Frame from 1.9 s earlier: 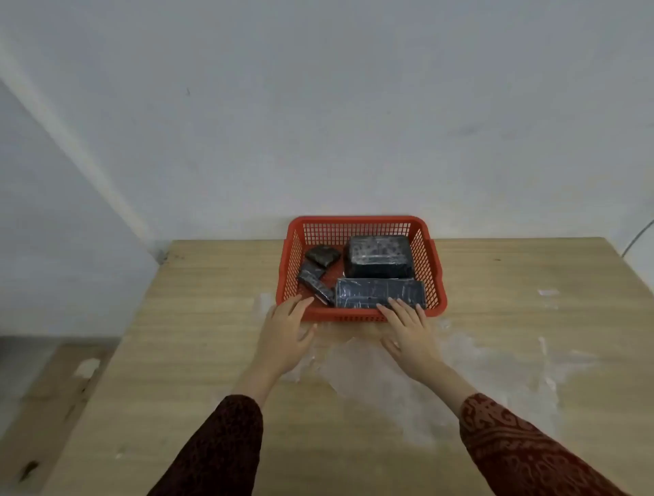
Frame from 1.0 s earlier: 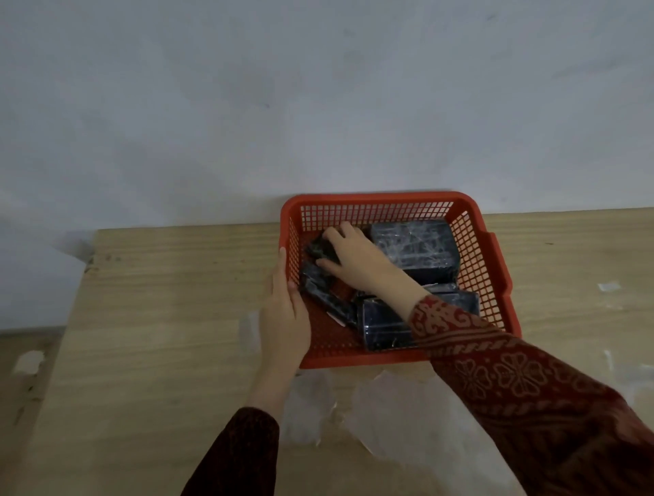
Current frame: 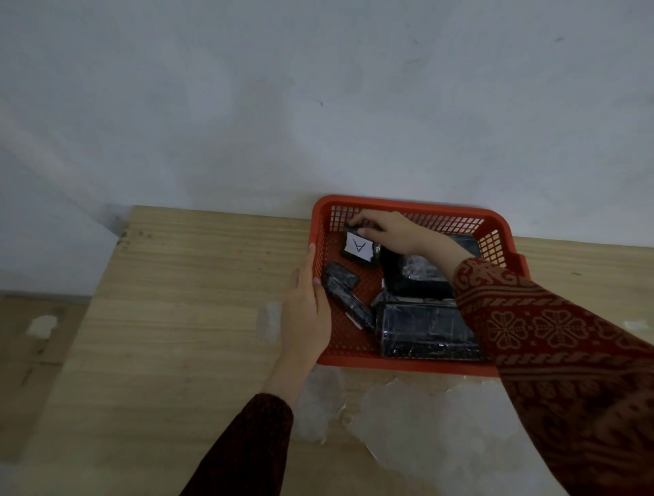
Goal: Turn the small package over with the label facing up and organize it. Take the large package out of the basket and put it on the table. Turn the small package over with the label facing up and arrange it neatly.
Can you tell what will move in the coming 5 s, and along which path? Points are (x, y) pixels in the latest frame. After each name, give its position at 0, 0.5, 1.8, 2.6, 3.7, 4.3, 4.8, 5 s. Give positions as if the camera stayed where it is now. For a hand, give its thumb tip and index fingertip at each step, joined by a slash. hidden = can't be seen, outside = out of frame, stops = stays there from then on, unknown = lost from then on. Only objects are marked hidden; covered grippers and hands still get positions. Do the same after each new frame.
small square black package: (361, 245) (355, 240) (347, 245) stops
long thin black package: (350, 304) (350, 304) (350, 304) (350, 304) (350, 304) (350, 304) (350, 304) (361, 316)
large long flat black package: (434, 330) (434, 330) (437, 331) (578, 399) (576, 391) stops
left hand: (315, 279)/(310, 243) (314, 279)/(310, 244) (390, 365)/(379, 330) (394, 371)/(376, 355) (331, 287)/(314, 253) (316, 283)/(307, 247) stops
right hand: (359, 235)/(351, 227) (351, 245)/(373, 236) (436, 347)/(439, 301) (571, 386)/(571, 390) (372, 287)/(352, 269) (365, 269)/(354, 259) (349, 274)/(351, 262) (346, 314)/(355, 286)

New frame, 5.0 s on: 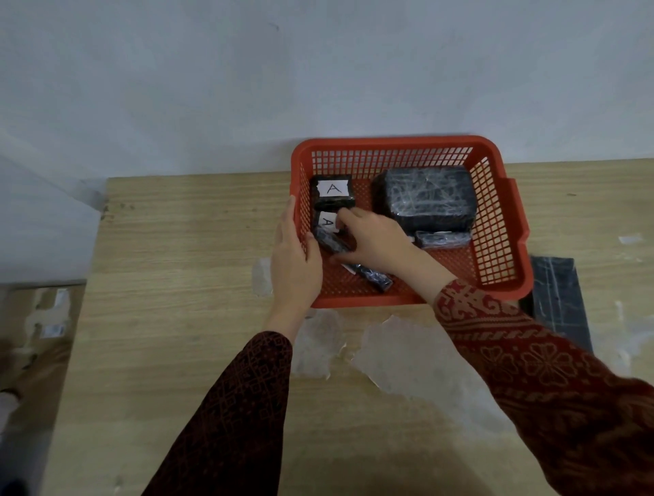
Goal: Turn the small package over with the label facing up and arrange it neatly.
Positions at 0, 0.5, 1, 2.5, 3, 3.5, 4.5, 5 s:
long thin black package: (354, 260) (352, 250) (358, 260) (359, 283) stops
small black package with wide label: hidden hidden hidden (389, 250) (392, 240) (350, 245) (341, 241) (341, 241)
small slim black package: (443, 239) (443, 239) (443, 239) (443, 239) (443, 239) (443, 239) (443, 240) (402, 245)
right hand: (337, 260)/(344, 232) (354, 246)/(343, 236) (359, 262)/(349, 241) (377, 265)/(374, 258) (394, 237)/(385, 230) (348, 241)/(348, 231) (443, 258)/(445, 231) (390, 264)/(401, 244)

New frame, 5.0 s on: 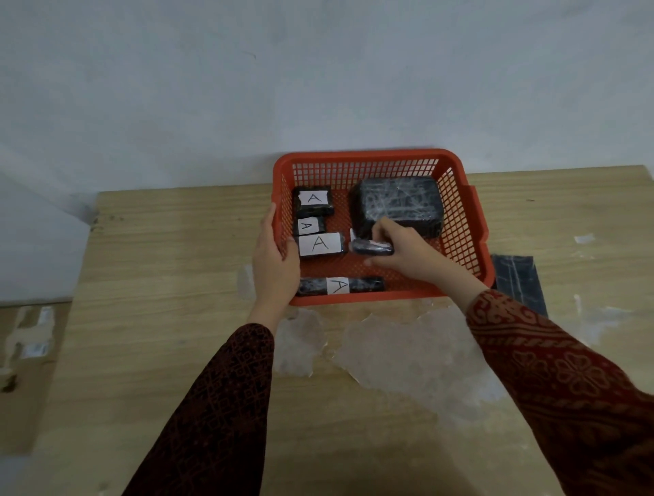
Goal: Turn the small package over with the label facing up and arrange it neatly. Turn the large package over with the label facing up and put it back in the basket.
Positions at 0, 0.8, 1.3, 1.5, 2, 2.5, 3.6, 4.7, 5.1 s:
small slim black package: (374, 246) (344, 241) (322, 269) (322, 269) (311, 269) stops
large thick black package: (399, 206) (399, 206) (399, 206) (399, 206) (401, 205) (412, 219) (400, 226) (401, 196) (407, 197)
left hand: (290, 238)/(275, 203) (291, 238)/(273, 204) (291, 239)/(274, 204) (297, 243)/(288, 213) (374, 234)/(363, 209) (367, 204)/(361, 198) (382, 208)/(361, 182) (399, 229)/(395, 211) (432, 235)/(429, 203)
right hand: (365, 265)/(375, 246) (339, 250)/(339, 235) (327, 271)/(335, 257) (342, 269)/(343, 256) (419, 238)/(440, 200) (447, 207)/(459, 182) (418, 211)/(433, 202) (429, 240)/(421, 209) (477, 274)/(478, 244)

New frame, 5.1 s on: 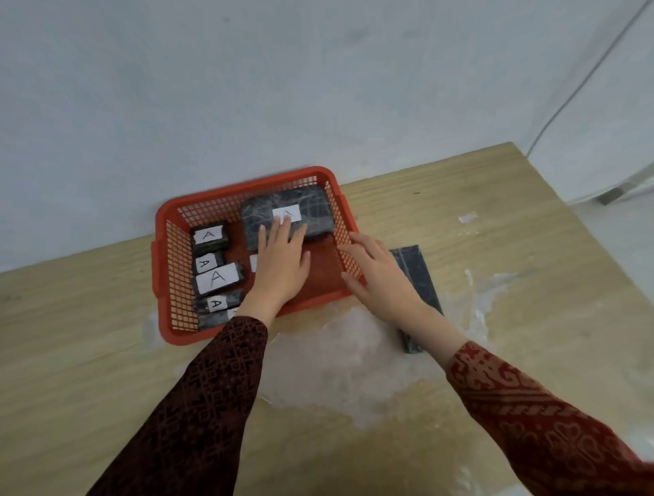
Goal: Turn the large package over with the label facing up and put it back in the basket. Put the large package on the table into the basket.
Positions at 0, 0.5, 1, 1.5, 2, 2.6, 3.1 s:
large long flat black package: (417, 294) (419, 293) (456, 256) (318, 239) (295, 267) stops
left hand: (307, 247)/(302, 219) (391, 305)/(421, 279) (445, 245)/(425, 197) (287, 243)/(260, 224) (273, 271)/(248, 255) (282, 289)/(248, 254) (278, 290)/(250, 258)
right hand: (345, 275)/(342, 247) (416, 340)/(424, 310) (522, 254)/(484, 259) (365, 219)/(365, 195) (331, 266)/(324, 233) (336, 274)/(321, 237) (338, 266)/(323, 246)

